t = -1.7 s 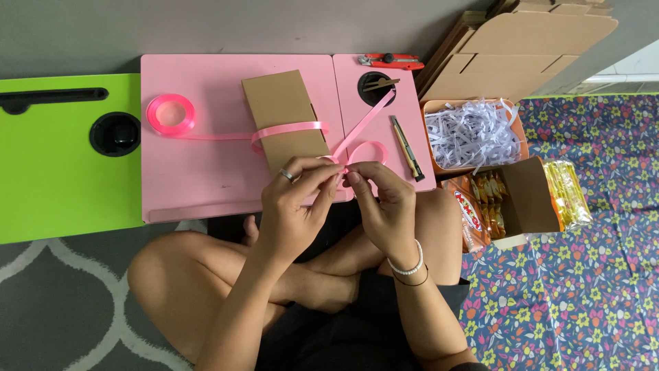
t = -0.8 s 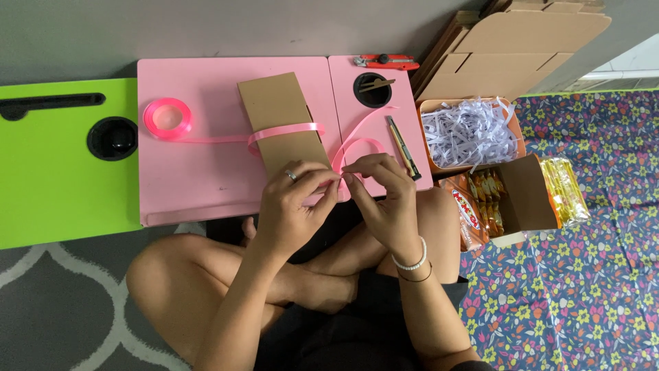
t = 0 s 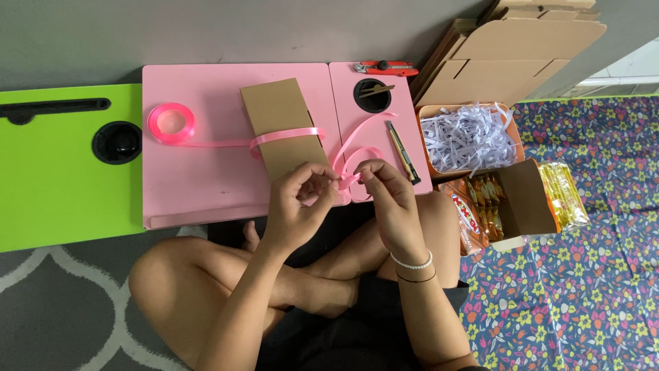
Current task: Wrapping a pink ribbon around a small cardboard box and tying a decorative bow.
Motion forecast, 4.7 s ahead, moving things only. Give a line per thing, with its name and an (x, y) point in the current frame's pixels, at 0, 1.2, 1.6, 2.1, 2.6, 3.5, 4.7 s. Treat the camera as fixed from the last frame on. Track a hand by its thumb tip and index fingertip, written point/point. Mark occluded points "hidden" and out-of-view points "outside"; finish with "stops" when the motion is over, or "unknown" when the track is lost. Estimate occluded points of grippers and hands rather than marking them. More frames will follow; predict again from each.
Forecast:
pink satin ribbon: (347, 179) (346, 177) (344, 177) (346, 177) (357, 161) (366, 120) (283, 123)
left hand: (335, 185)/(338, 180) (336, 177)/(336, 179) (332, 175)/(336, 178) (329, 170)/(331, 169) (332, 146)/(333, 148) (319, 95)/(317, 86) (247, 165)/(244, 152)
right hand: (363, 172)/(353, 180) (361, 177)/(353, 179) (352, 177)/(349, 171) (368, 173)/(365, 181) (398, 162)/(390, 177) (515, 162)/(533, 121) (301, 179)/(316, 168)

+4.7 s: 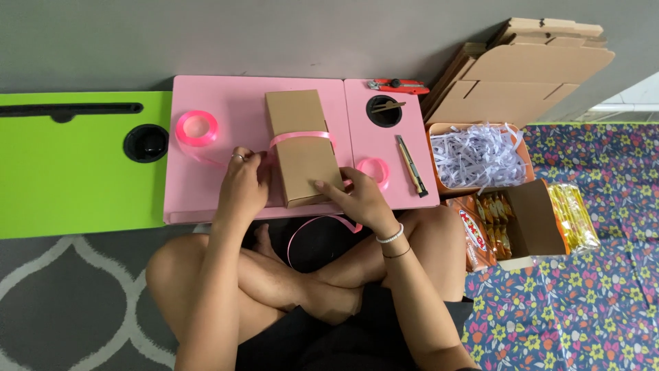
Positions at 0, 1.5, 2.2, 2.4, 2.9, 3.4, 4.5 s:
small brown cardboard box: (303, 146) (293, 142) (290, 139) (296, 145) (306, 142) stops
pink satin ribbon: (303, 135) (303, 122) (304, 118) (311, 135) (313, 135) (310, 139) (305, 143)
left hand: (267, 172)/(265, 160) (267, 155)/(272, 164) (263, 158)/(265, 170) (279, 164)/(277, 158) (298, 168)/(248, 147) (259, 152)/(265, 137) (282, 142)/(271, 144)
right hand: (317, 187)/(331, 178) (320, 179)/(319, 169) (334, 151)/(332, 152) (341, 145)/(332, 154) (335, 146)/(339, 142) (328, 158)/(335, 142) (322, 160)/(331, 142)

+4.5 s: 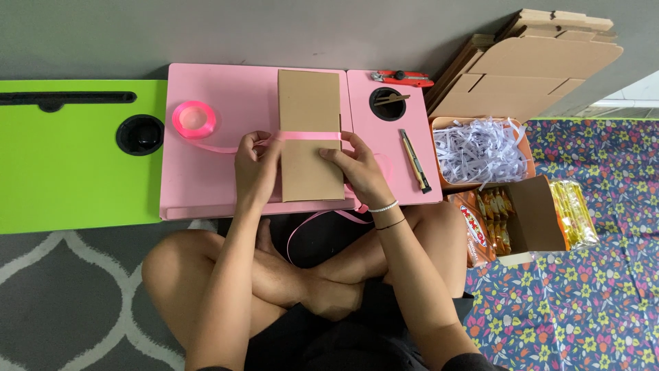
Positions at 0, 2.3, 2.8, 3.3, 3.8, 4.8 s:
small brown cardboard box: (311, 135) (274, 140) (268, 133) (269, 132) (270, 127) (275, 125)
pink satin ribbon: (307, 135) hidden hidden (337, 105) (332, 111) (331, 124)
left hand: (283, 133)/(271, 135) (247, 142)/(248, 147) (240, 139)/(241, 143) (242, 139)/(246, 143) (241, 136)/(252, 138) (246, 140)/(254, 142)

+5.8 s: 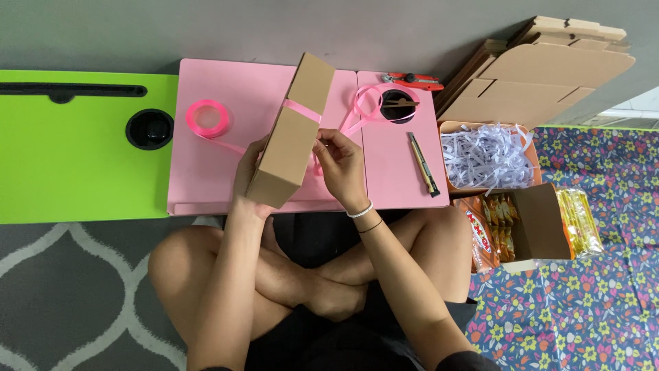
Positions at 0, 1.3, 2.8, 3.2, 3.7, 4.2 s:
small brown cardboard box: (291, 130) (303, 133) (290, 115) (293, 118) (287, 115) (293, 118)
pink satin ribbon: (347, 128) (343, 128) (347, 221) (318, 175) (313, 217) (320, 182)
left hand: (266, 138)/(277, 140) (280, 143)/(290, 144) (264, 127)/(272, 128) stops
right hand: (314, 142)/(310, 139) (315, 153)/(335, 151) (398, 291)/(400, 256) (309, 181)/(309, 199) (343, 259)/(336, 258) (312, 178)/(307, 182)

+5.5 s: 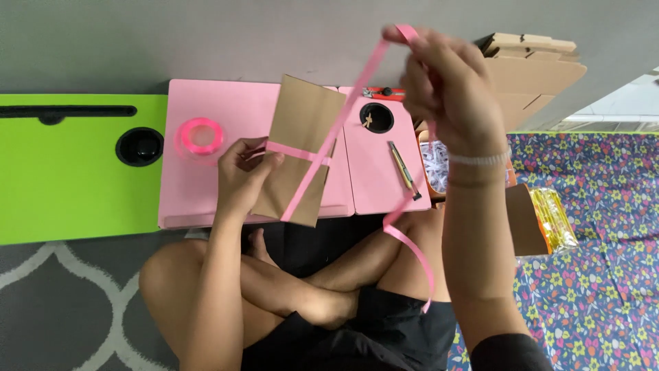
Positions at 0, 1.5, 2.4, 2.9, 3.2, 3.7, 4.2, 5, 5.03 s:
small brown cardboard box: (299, 150) (291, 169) (263, 129) (263, 131) (259, 130) (262, 128) (270, 131) (293, 150) (293, 149)
pink satin ribbon: (321, 157) (273, 166) (264, 128) (290, 201) (291, 209) (276, 233) (306, 219) (296, 148) (297, 149)
left hand: (279, 160)/(270, 144) (254, 165)/(267, 157) (236, 151)/(246, 146) (237, 151)/(244, 153) (233, 150)/(237, 151) (230, 152)/(237, 153) (239, 154)/(244, 153) (261, 159)/(268, 162) (261, 158)/(268, 162)
right hand: (420, 42)/(389, 34) (337, 121)/(338, 126) (289, 201)/(277, 204) (288, 211)/(291, 191) (289, 214)/(296, 189) (279, 253)/(265, 250) (308, 207)/(304, 204) (305, 168)/(317, 160) (305, 168)/(317, 157)

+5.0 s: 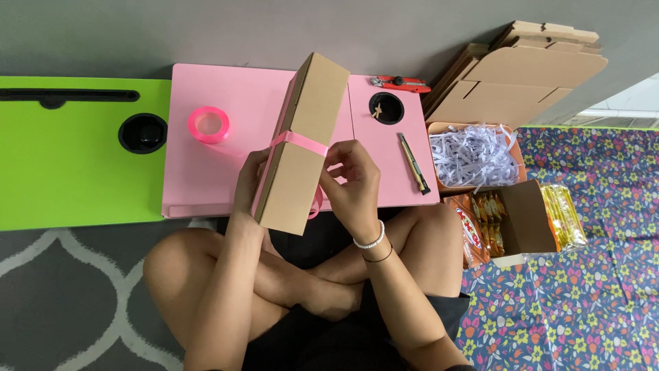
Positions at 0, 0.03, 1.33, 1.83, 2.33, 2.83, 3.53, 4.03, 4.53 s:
small brown cardboard box: (301, 143) (300, 142) (304, 145) (298, 135) (290, 130) (297, 134) (307, 142) (307, 140) (299, 141)
pink satin ribbon: (305, 142) (306, 142) (329, 193) (324, 228) (350, 232) (332, 245) (337, 169) (329, 178) (335, 173)
left hand: (268, 151)/(275, 155) (267, 151)/(275, 155) (272, 155)/(284, 158) (268, 152)/(279, 154) (258, 148)/(277, 150) (267, 149)/(282, 151) (278, 153)/(289, 159) (278, 153)/(290, 155) (279, 160)/(287, 161)
right hand: (314, 163)/(326, 155) (313, 163)/(326, 151) (325, 169)/(319, 165) (328, 232)/(317, 228) (395, 294)/(384, 287) (381, 206)/(388, 211) (316, 163)/(324, 158) (328, 163)/(329, 160) (336, 165)/(340, 157)

